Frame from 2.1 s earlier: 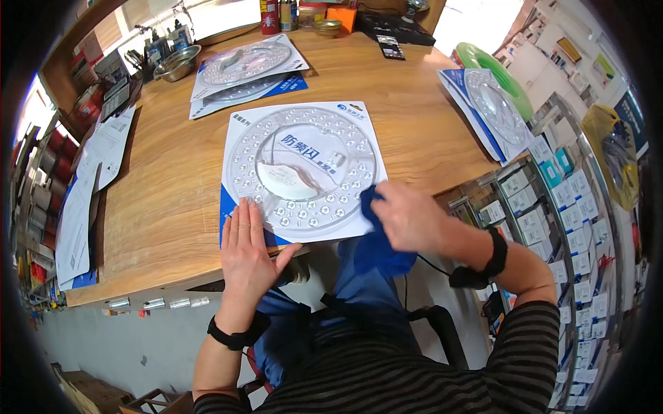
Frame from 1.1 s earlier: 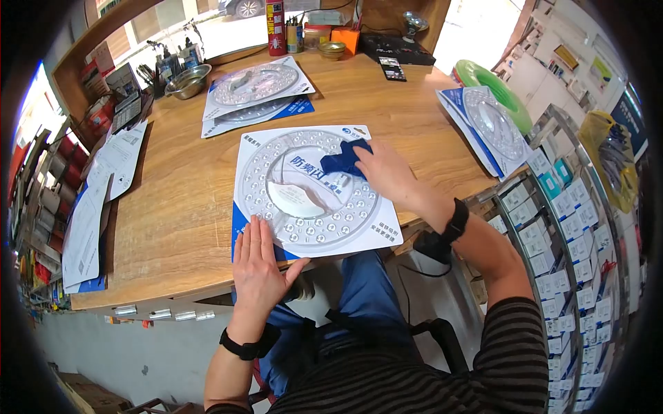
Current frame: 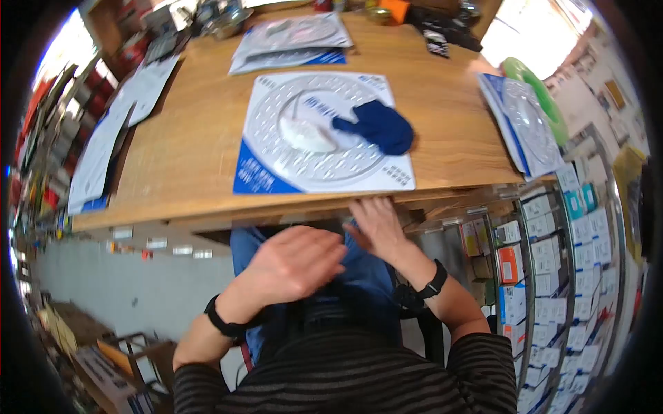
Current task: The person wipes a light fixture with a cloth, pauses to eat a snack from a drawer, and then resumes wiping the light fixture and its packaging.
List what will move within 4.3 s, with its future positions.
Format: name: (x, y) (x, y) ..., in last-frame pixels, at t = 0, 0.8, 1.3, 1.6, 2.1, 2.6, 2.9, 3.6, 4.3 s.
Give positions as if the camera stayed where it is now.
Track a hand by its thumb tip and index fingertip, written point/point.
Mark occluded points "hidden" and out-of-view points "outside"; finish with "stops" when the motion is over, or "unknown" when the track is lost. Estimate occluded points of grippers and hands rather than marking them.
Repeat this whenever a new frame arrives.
wooden desk drawer: (321, 210) (318, 246) (325, 246) stops
snack in clear plastic wrapper: hidden hidden (244, 225) (278, 249) (278, 262) (290, 267) (304, 268) (322, 270) (305, 266)
left hand: (334, 268)/(338, 249) (234, 256)/(219, 227) (238, 244)/(244, 221) (249, 286)/(246, 252) (262, 286)/(243, 249) (286, 277)/(284, 256) (299, 280)/(297, 261) (310, 289)/(313, 269) (298, 270)/(302, 257)
right hand: (350, 227)/(354, 205) (341, 285)/(358, 275) (314, 278)/(303, 251) (296, 260)/(295, 221) (296, 259)/(292, 239) (306, 276)/(305, 254) (317, 278)/(317, 259) (326, 291)/(327, 266) (349, 277)/(332, 267)

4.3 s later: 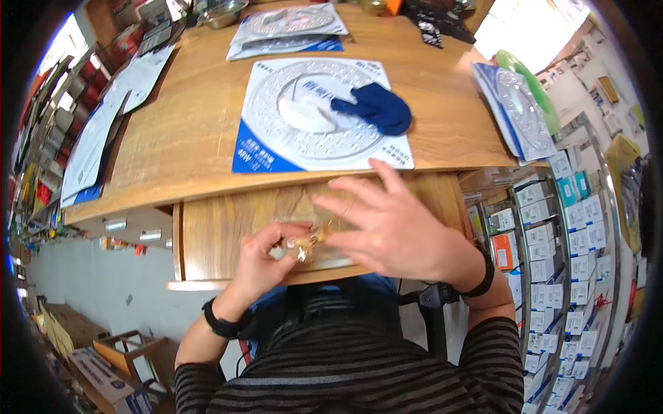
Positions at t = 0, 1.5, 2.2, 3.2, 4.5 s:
blue cloth: (378, 108) (378, 108) (378, 108) (378, 108) (313, 227)
wooden desk drawer: (316, 233) (316, 233) (316, 233) (325, 207) hidden
snack in clear plastic wrapper: (308, 243) (282, 240) (222, 222) hidden hidden
left hand: (300, 250)/(304, 235) (279, 257)/(266, 235) (215, 237)/(196, 208) (256, 254)/(252, 253) (316, 236)/(311, 210)
right hand: (354, 253)/(337, 241) outside (440, 285)/(442, 276) (441, 228)/(451, 221) (368, 221)/(383, 203)

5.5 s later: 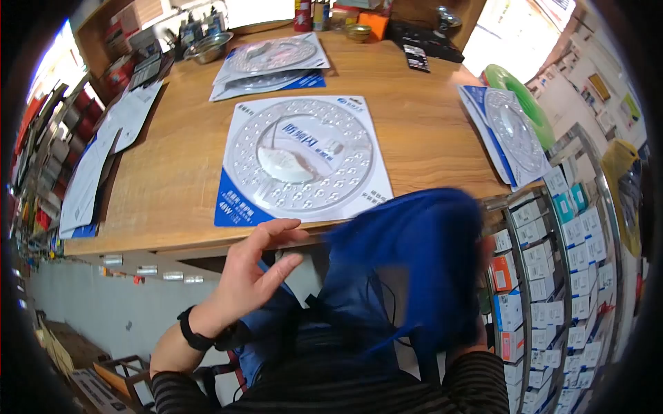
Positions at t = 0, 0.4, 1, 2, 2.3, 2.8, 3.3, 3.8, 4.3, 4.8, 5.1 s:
blue cloth: (425, 254) (387, 198) (288, 206) (401, 198) (386, 162) (278, 111) (258, 181) (475, 204) (279, 219) (259, 216) (289, 231)
left hand: (296, 258)/(292, 223) (241, 221)/(231, 202) (223, 220)/(221, 194) (328, 242)/(333, 204) (328, 244)/(332, 205) (325, 237)/(329, 205) (322, 237)/(328, 211) (239, 238)/(237, 222) (215, 228)/(213, 218) (208, 217)/(200, 186) (273, 222)/(274, 184)
right hand: (478, 245)/(442, 209) (381, 221)/(386, 216) (258, 252)/(262, 238) (374, 183)/(387, 187) (346, 127)/(361, 132) (233, 138)/(249, 134) (241, 223)/(257, 219) (304, 259)/(287, 250) (240, 251)/(246, 234) (226, 243)/(224, 228) (267, 246)/(256, 233)

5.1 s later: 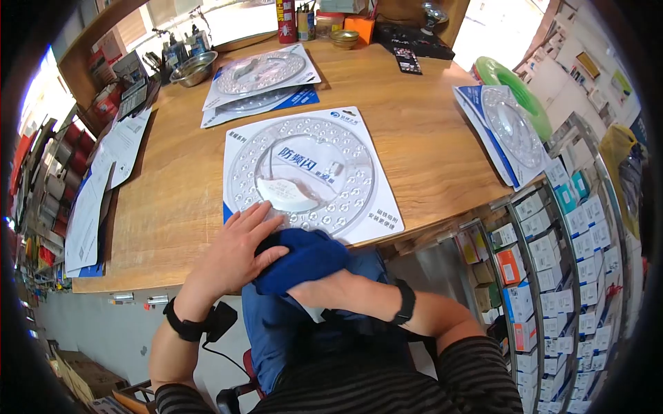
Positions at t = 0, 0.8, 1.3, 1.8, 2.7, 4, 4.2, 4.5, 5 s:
blue cloth: (298, 260) (447, 195) (348, 204) (304, 175) (292, 220) (296, 158) (285, 160) (297, 172) (331, 237)
left hand: (282, 255)/(279, 217) (286, 270)/(278, 226) (271, 257)/(242, 212) (268, 254)/(241, 210) (264, 256)/(241, 216) (280, 270)/(239, 218) stops
right hand: (279, 279)/(267, 268) (426, 190)/(425, 177) (318, 205)/(314, 191) (299, 163)/(303, 158) (301, 251)/(309, 241) (305, 170)/(312, 170) (289, 182)/(301, 176) (314, 192)/(321, 188) (367, 261)/(376, 256)

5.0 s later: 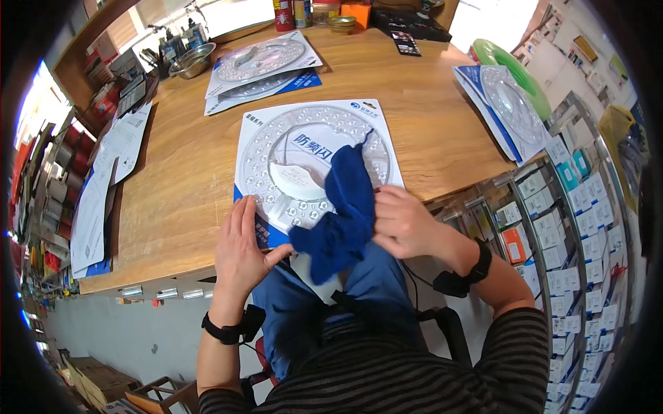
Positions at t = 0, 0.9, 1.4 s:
blue cloth: (342, 212) (496, 208) (508, 190)
round LED light in white and blue card pack: (316, 167) (335, 102) (331, 171)
left hand: (292, 248)/(250, 199) (287, 162)/(300, 115) (222, 192)/(245, 179)
right hand: (379, 234)/(388, 229) (526, 206)/(514, 188) (542, 201)/(529, 174)

